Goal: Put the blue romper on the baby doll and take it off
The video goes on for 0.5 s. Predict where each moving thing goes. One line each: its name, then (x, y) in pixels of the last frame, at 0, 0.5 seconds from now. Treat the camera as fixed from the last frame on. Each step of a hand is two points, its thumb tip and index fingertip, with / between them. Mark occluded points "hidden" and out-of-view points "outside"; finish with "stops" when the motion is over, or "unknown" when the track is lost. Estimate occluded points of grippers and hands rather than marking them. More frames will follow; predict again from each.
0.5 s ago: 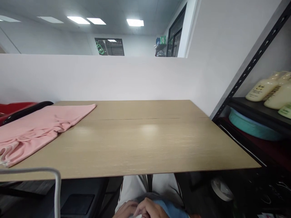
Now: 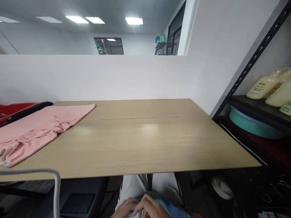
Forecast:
baby doll in blue and white romper: (170, 209) (173, 217)
right hand: outside (142, 209)/(138, 197)

